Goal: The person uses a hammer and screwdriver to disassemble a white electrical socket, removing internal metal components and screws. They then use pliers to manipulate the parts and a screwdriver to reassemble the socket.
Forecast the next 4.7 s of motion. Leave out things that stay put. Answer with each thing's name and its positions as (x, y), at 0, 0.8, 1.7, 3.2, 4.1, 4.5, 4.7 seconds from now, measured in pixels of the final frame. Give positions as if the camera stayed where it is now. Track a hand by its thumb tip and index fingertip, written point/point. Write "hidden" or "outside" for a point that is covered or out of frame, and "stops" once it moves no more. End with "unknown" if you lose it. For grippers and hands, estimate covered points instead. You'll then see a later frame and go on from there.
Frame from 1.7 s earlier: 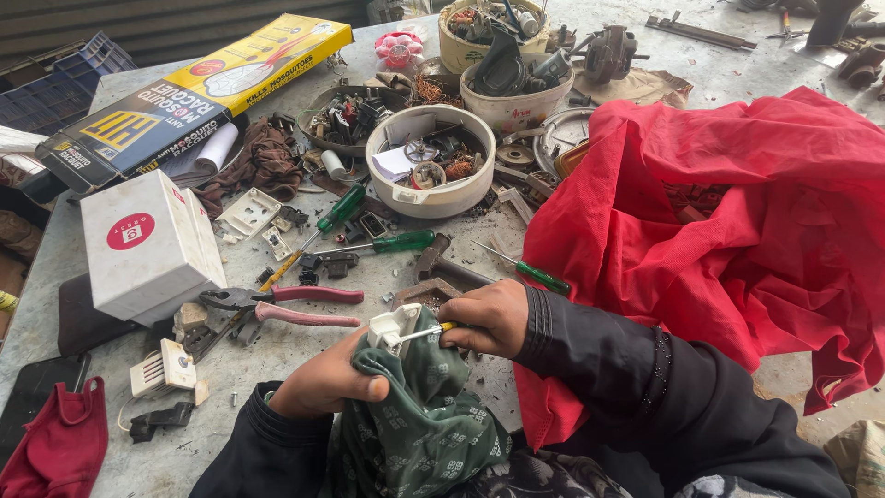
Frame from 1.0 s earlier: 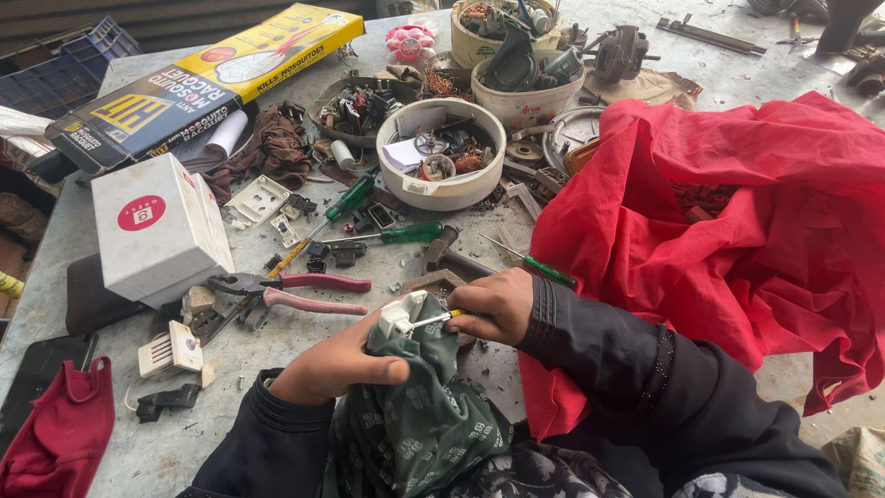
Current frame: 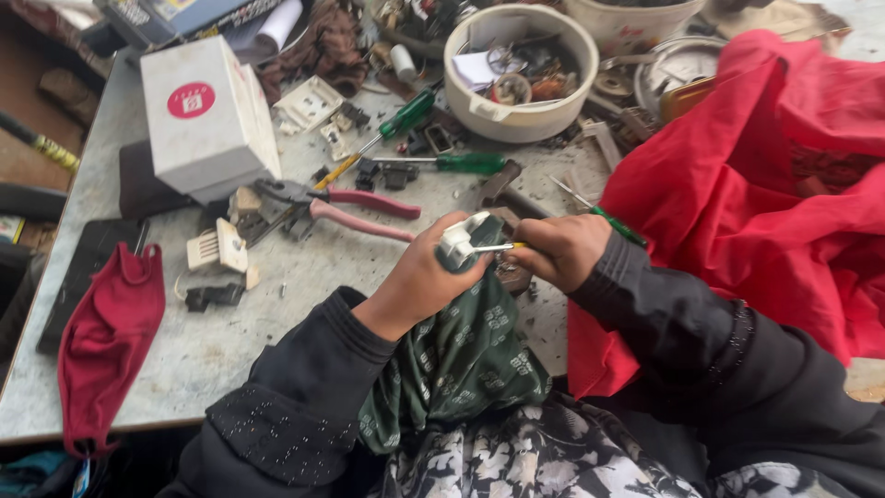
white electrical socket: (462, 239) (457, 229) (462, 213) (449, 208) (441, 205) (467, 231) (470, 232)
green screwdriver with yellow collar: (513, 246) (507, 248) (511, 232) (487, 224) (543, 162) stops
green patterned cloth: (456, 353) (453, 343) (455, 345) (459, 335) (447, 337) (457, 334) (463, 323)
left hand: (489, 262)/(483, 224) (480, 242)/(464, 211) (482, 252)/(468, 199) (419, 209)/(453, 233) (406, 194)/(439, 210) (427, 201)/(461, 239) (426, 199)/(460, 239)
right hand: (513, 261)/(525, 246) (505, 259)/(523, 262) (510, 244)/(522, 245) (504, 237)/(497, 218) (527, 247)/(513, 206) (769, 441)/(741, 411) (768, 464)/(758, 433)

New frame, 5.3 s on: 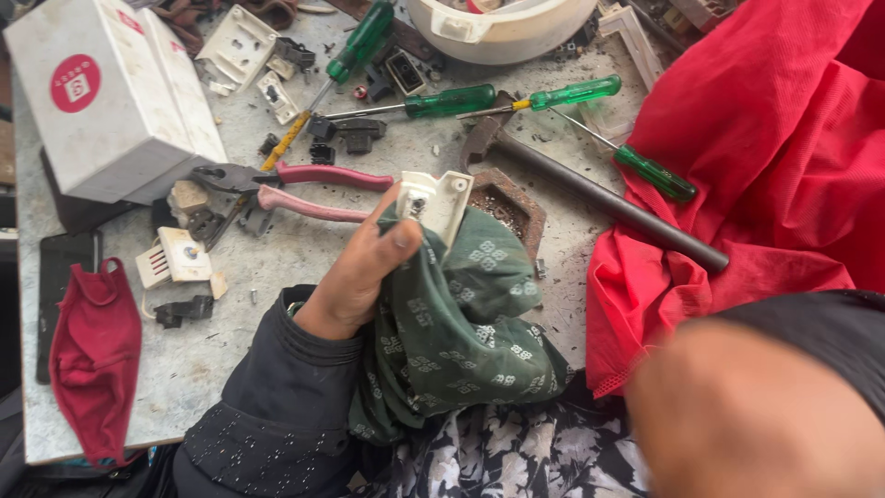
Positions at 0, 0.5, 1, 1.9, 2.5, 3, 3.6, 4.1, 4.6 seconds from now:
white electrical socket: (434, 205) (470, 236) (461, 221) (425, 184) (425, 194) (431, 197) (424, 187) (433, 190) (436, 191)
small green screwdriver: (635, 160) (607, 136) (582, 114) (525, 162) (476, 204) (476, 210) (483, 197) (475, 210) (477, 208)
green patterned cloth: (456, 325) (451, 343) (455, 341) (445, 327) (443, 337) (446, 342) (446, 330) (451, 335) (453, 334)
left hand: (407, 220)/(445, 187) (433, 241)/(478, 219) (434, 246)/(470, 205) (457, 232)/(435, 150) (459, 229)/(420, 141) (464, 240)/(442, 150) (451, 228)/(443, 147) (458, 234)/(454, 154) (464, 233)/(453, 152)
right hand: outside/(725, 492) (533, 188)/(524, 169) (602, 139)/(594, 110) (560, 139)/(559, 126) (536, 211)/(482, 190) (530, 219)/(481, 193) (538, 215)/(497, 187) (541, 225)/(488, 197) (538, 219)/(488, 193)

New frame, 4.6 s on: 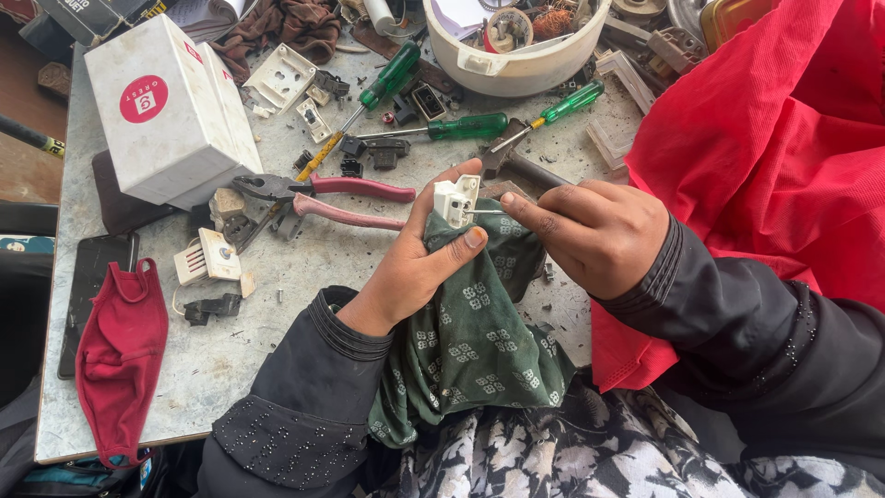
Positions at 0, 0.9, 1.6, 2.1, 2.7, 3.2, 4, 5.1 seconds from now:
white electrical socket: (456, 201) (475, 227) (451, 204) (444, 200) (460, 218) (456, 212) (451, 215) (466, 236)
small green screwdriver: (494, 212) (494, 223) (491, 212) (486, 210) (504, 220) (492, 222) (493, 231) (496, 229)
green patterned cloth: (470, 329) (478, 340) (474, 339) (472, 338) (477, 347) (482, 351) (499, 345) (470, 352)
left hand: (481, 237)/(471, 167) (487, 257)/(505, 203) (481, 233)/(468, 163) (465, 223)/(445, 151) (475, 244)/(460, 162) (475, 233)/(460, 169) (483, 242)/(466, 172) (473, 271)/(506, 215)
right hand: (546, 224)/(504, 198) (521, 240)/(499, 215) (530, 232)/(502, 204) (514, 229)/(488, 217) (533, 241)/(510, 219) (521, 241)/(498, 215) (508, 248)/(502, 224) (539, 240)/(512, 215)

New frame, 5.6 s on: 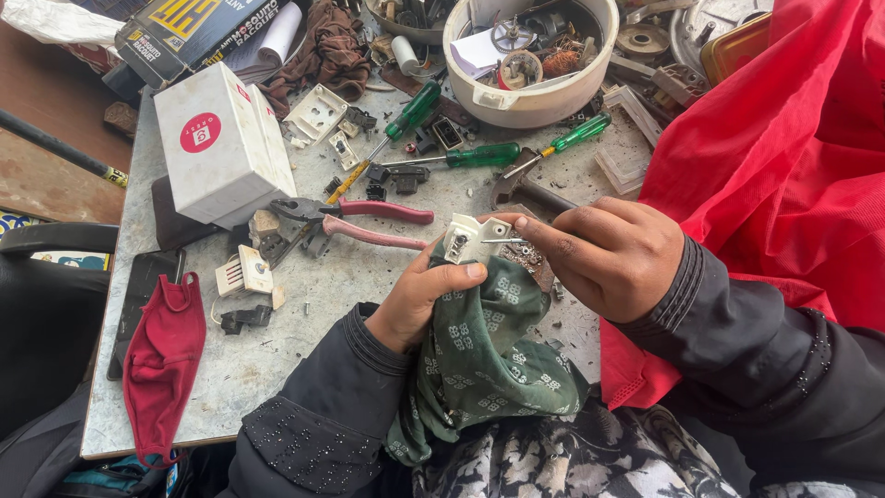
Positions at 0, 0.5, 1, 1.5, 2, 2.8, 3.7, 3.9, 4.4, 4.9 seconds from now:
white electrical socket: (472, 239) (482, 243) (487, 238) (472, 217) (500, 239) (509, 242) (513, 251) (511, 241) (519, 238) (523, 241)
small green screwdriver: (509, 241) (506, 246) (491, 264) (567, 229) (619, 206) (534, 276) stops
metal claw hammer: (549, 198) (549, 198) (549, 198) (549, 198) (549, 198) (519, 196) outside hidden (440, 370) (542, 308)
left hand: (477, 270)/(517, 219) (497, 272)/(514, 230) (502, 266)/(510, 226) (487, 246)/(447, 205) (478, 269)/(475, 232) (487, 266)/(468, 229) (495, 278)/(479, 248) (494, 280)/(485, 254) (499, 295)/(488, 256) (501, 287)/(489, 252)
right hand: (553, 252)/(518, 219) (545, 256)/(517, 229) (541, 264)/(538, 243) (610, 166)/(612, 137) (623, 202)/(642, 166) (639, 180)/(630, 154) (718, 315)/(762, 223) (607, 335)/(590, 265) (632, 311)/(610, 238) (734, 310)/(738, 237)

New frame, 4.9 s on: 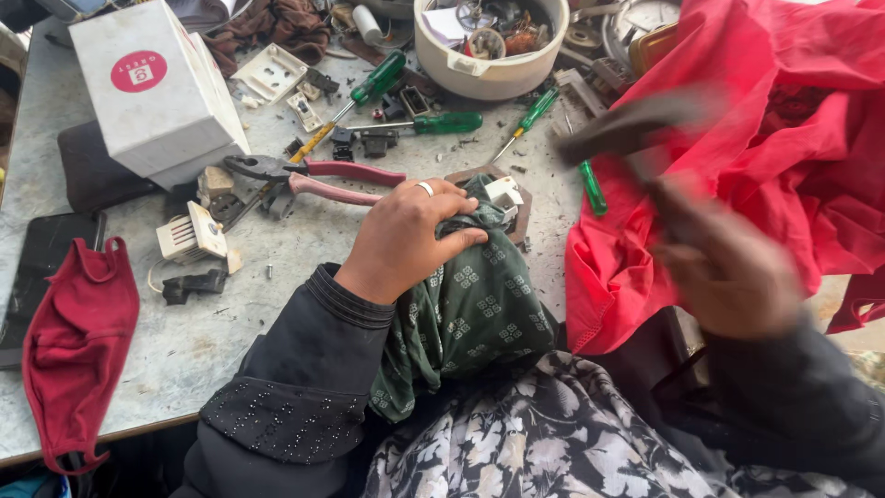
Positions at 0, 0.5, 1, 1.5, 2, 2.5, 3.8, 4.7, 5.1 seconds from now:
white electrical socket: (503, 195) (495, 186) (506, 191) (502, 174) (511, 143) hidden (430, 145) (465, 124) (480, 140)
metal claw hammer: (647, 166) (554, 208) (619, 153) (563, 196) (610, 157) (534, 205) (556, 167) (648, 164) (648, 164)
green patterned cloth: (467, 307) (468, 310) (466, 305) (466, 305) (468, 278) (449, 291) (457, 306) stops
left hand: (482, 239)/(470, 206) (487, 246)/(475, 207) (487, 241)/(475, 208) (484, 238)/(477, 200) (439, 199)/(432, 179) (393, 181)/(389, 173) (388, 186)/(411, 153) (451, 160)/(454, 146) (477, 170)/(458, 120)
right hand: (675, 251)/(682, 189) (593, 268)/(575, 207) (654, 248)/(648, 187) (600, 266)/(583, 205) (649, 247)/(647, 186) (582, 265)/(563, 210) (600, 194)/(566, 155) (498, 168)/(488, 110) (508, 156)/(498, 134)

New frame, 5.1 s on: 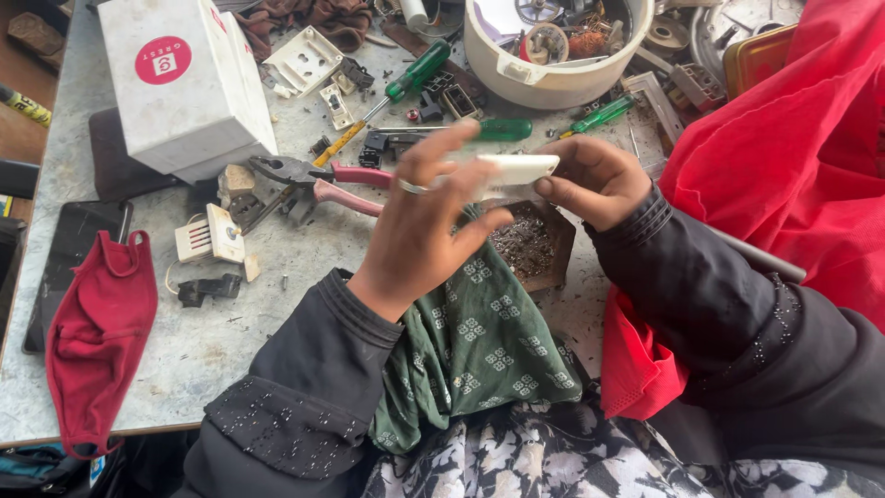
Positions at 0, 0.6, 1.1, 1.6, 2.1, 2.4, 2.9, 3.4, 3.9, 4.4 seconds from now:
white electrical socket: (514, 169) (506, 204) (510, 212) (502, 216) (511, 218) (509, 216) (498, 233) (510, 239) (517, 243) (519, 232)
metal claw hammer: (754, 256) (754, 256) (754, 256) (754, 256) (754, 256) (754, 256) (754, 256) (754, 256) (754, 256) (613, 214)
green patterned cloth: (473, 339) (473, 339) (473, 339) (473, 339) (464, 324) (439, 310) (461, 334) (466, 345) stops
left hand: (503, 214)/(485, 162) (494, 228)/(494, 180) (504, 251)/(498, 189) (501, 230)/(480, 193) (429, 245)/(404, 219) (357, 174)/(342, 174) (460, 217)/(451, 215) (464, 246)/(498, 201) (502, 268)/(502, 199) (492, 265)/(500, 206)
right hand: (545, 188)/(536, 161) (555, 200)/(543, 179) (545, 204)/(538, 179) (535, 219)/(525, 189) (534, 224)/(520, 190) (536, 225)/(522, 184) (525, 235)/(495, 204) (528, 232)/(506, 202) (526, 229)/(512, 195) (625, 220)/(629, 183)

